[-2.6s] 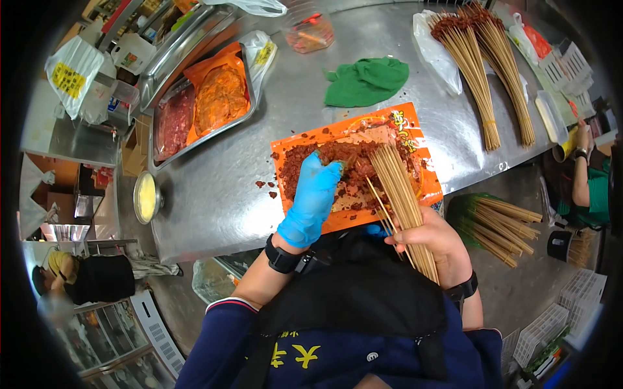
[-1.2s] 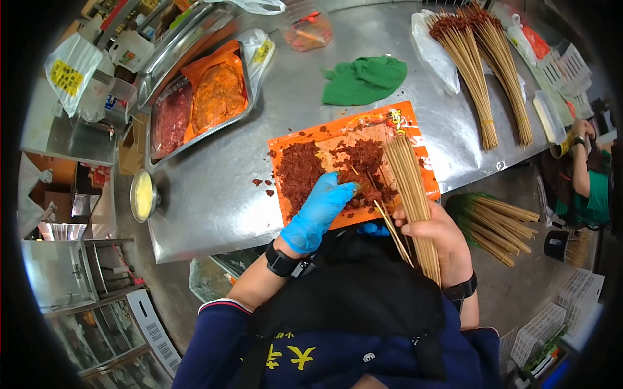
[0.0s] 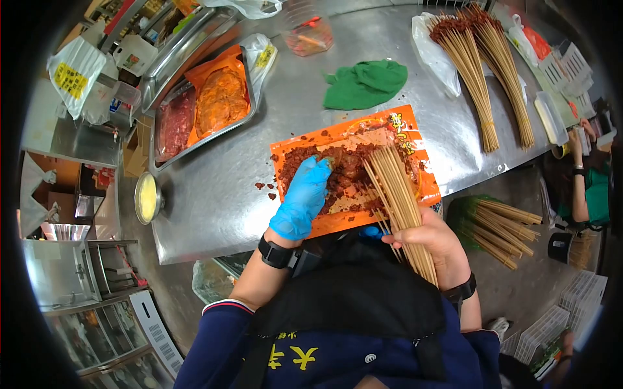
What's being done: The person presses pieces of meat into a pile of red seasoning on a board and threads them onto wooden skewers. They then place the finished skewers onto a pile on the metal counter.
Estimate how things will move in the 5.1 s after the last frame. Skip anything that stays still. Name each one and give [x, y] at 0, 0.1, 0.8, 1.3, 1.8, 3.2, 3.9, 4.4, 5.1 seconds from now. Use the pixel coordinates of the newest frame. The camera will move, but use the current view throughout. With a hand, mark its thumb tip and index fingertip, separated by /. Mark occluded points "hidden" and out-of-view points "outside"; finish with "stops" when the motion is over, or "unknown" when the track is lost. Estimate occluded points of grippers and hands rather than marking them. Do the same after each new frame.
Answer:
bundle of wooden skewers: [406, 211] [405, 211] [402, 212] [403, 211] [402, 212] [401, 212] [407, 208] [422, 207] [427, 208]
handful of seasoned meat pieces: [345, 170] [347, 169] [347, 170] [347, 170] [346, 171] [348, 177] [354, 190] [337, 169] hidden
left hand: [330, 163]/[340, 155] [335, 162]/[347, 150] [331, 164]/[336, 148] [336, 171]/[345, 149] [336, 168]/[349, 148] [341, 163]/[351, 151] [350, 182]/[364, 179] [334, 180]/[334, 167] [369, 178]/[366, 171]
right hand: [400, 234]/[388, 212] [398, 237]/[386, 218] [397, 237]/[386, 220] [395, 238]/[387, 221] [392, 238]/[390, 226] [391, 238]/[389, 226] [397, 233]/[394, 219] [409, 230]/[406, 215] [418, 227]/[414, 213]

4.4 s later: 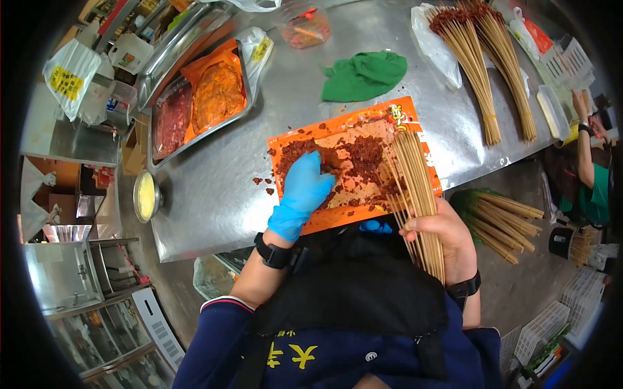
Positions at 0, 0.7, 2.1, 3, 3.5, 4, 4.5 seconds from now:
bundle of wooden skewers: [422, 202] [428, 203] [427, 204] [406, 206] stops
handful of seasoned meat pieces: [336, 163] hidden hidden [346, 167] [353, 169] [358, 174] [355, 177]
left hand: [333, 175]/[332, 161] [368, 172]/[365, 164] [362, 171]/[355, 161] [338, 159]/[347, 144] [344, 175]/[348, 153] [351, 178]/[359, 154] [346, 168]/[349, 147]
right hand: [410, 226]/[406, 210] [419, 223]/[415, 208] [416, 223]/[416, 212] [395, 233]/[393, 220] stops

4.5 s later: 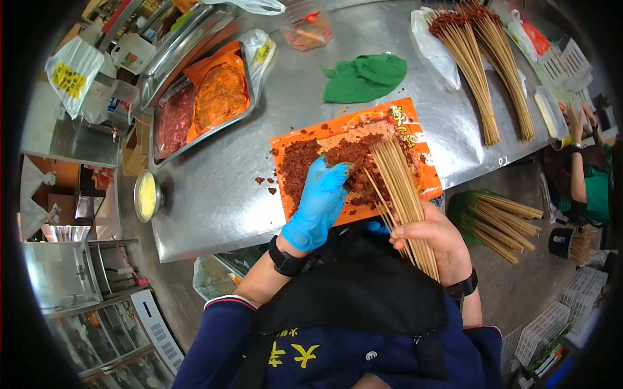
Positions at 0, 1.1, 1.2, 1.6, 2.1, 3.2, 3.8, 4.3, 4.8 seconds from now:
bundle of wooden skewers: [408, 205] [434, 200] [435, 200] [433, 200] [428, 202] [409, 208] [415, 203] [409, 203] [421, 200]
handful of seasoned meat pieces: [357, 175] [362, 158] hidden hidden hidden [350, 169] [355, 173] [362, 184] [373, 188]
left hand: [349, 166]/[352, 145] [362, 168]/[361, 154] [364, 160]/[362, 150] [373, 163]/[367, 155] [371, 167]/[365, 156] [344, 158]/[355, 140] [348, 161]/[361, 150] [355, 171]/[368, 160] [368, 183]/[379, 175]
right hand: [398, 230]/[396, 217] [435, 214]/[416, 193] [435, 215]/[417, 194] [429, 215]/[417, 195] [422, 222]/[407, 203] [398, 232]/[398, 217] [403, 227]/[402, 212] [397, 227]/[398, 213] [413, 219]/[405, 205]

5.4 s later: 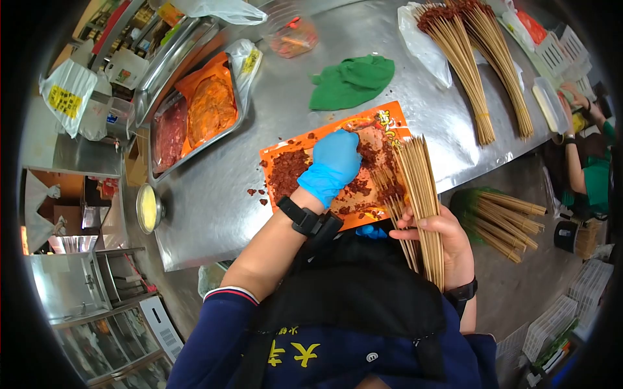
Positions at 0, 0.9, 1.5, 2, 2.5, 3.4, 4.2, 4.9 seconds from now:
bundle of wooden skewers: [425, 208] [396, 217] stops
handful of seasoned meat pieces: [351, 189] [340, 173] [334, 174] [336, 174] [340, 173] [338, 175] [340, 178] [342, 183]
left hand: [357, 156]/[349, 147] [333, 171]/[343, 149] [324, 165]/[335, 152] [327, 175]/[342, 155] [333, 179]/[340, 157] [331, 178]/[341, 158] [335, 178]/[340, 156] [331, 173]/[339, 158]
right hand: [423, 221]/[409, 203] [395, 237]/[379, 208] [391, 238]/[377, 215] stops

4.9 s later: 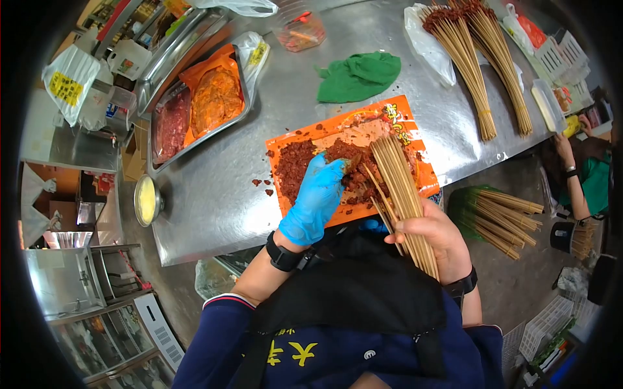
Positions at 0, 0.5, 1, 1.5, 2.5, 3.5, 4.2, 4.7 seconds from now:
bundle of wooden skewers: [406, 204] [418, 201] [438, 200] [438, 200] [410, 202] stops
handful of seasoned meat pieces: [355, 170] [368, 186] [372, 162] [375, 143] [345, 154] [350, 158] [352, 165] [365, 184]
left hand: [345, 159]/[352, 146] [362, 175]/[369, 171] [366, 155]/[363, 143] [370, 154]/[362, 147] [335, 142]/[343, 130] [339, 149]/[351, 132] [345, 156]/[356, 138] [357, 178]/[365, 164]
right hand: [401, 226]/[386, 203] [408, 218]/[400, 198] [436, 214]/[420, 191] [434, 214]/[421, 190] [398, 225]/[392, 210] [397, 224]/[390, 207] unknown

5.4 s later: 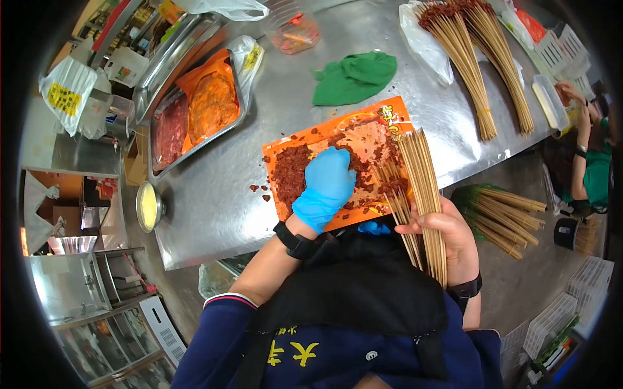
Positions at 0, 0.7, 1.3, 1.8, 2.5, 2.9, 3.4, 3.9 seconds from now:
bundle of wooden skewers: [426, 203] [409, 204] [402, 208] stops
handful of seasoned meat pieces: [351, 177] [342, 165] [343, 161] [346, 167] [355, 171] [345, 165] [348, 175] [358, 188]
left hand: [350, 172]/[342, 165] [334, 159]/[341, 141] [339, 163]/[346, 144] [350, 175]/[345, 149] [353, 181]/[351, 158] [338, 165]/[339, 141] [331, 163]/[344, 149] [349, 181]/[358, 167]
right hand: [424, 219]/[411, 199] [398, 231]/[396, 215] [392, 235]/[390, 219] stops

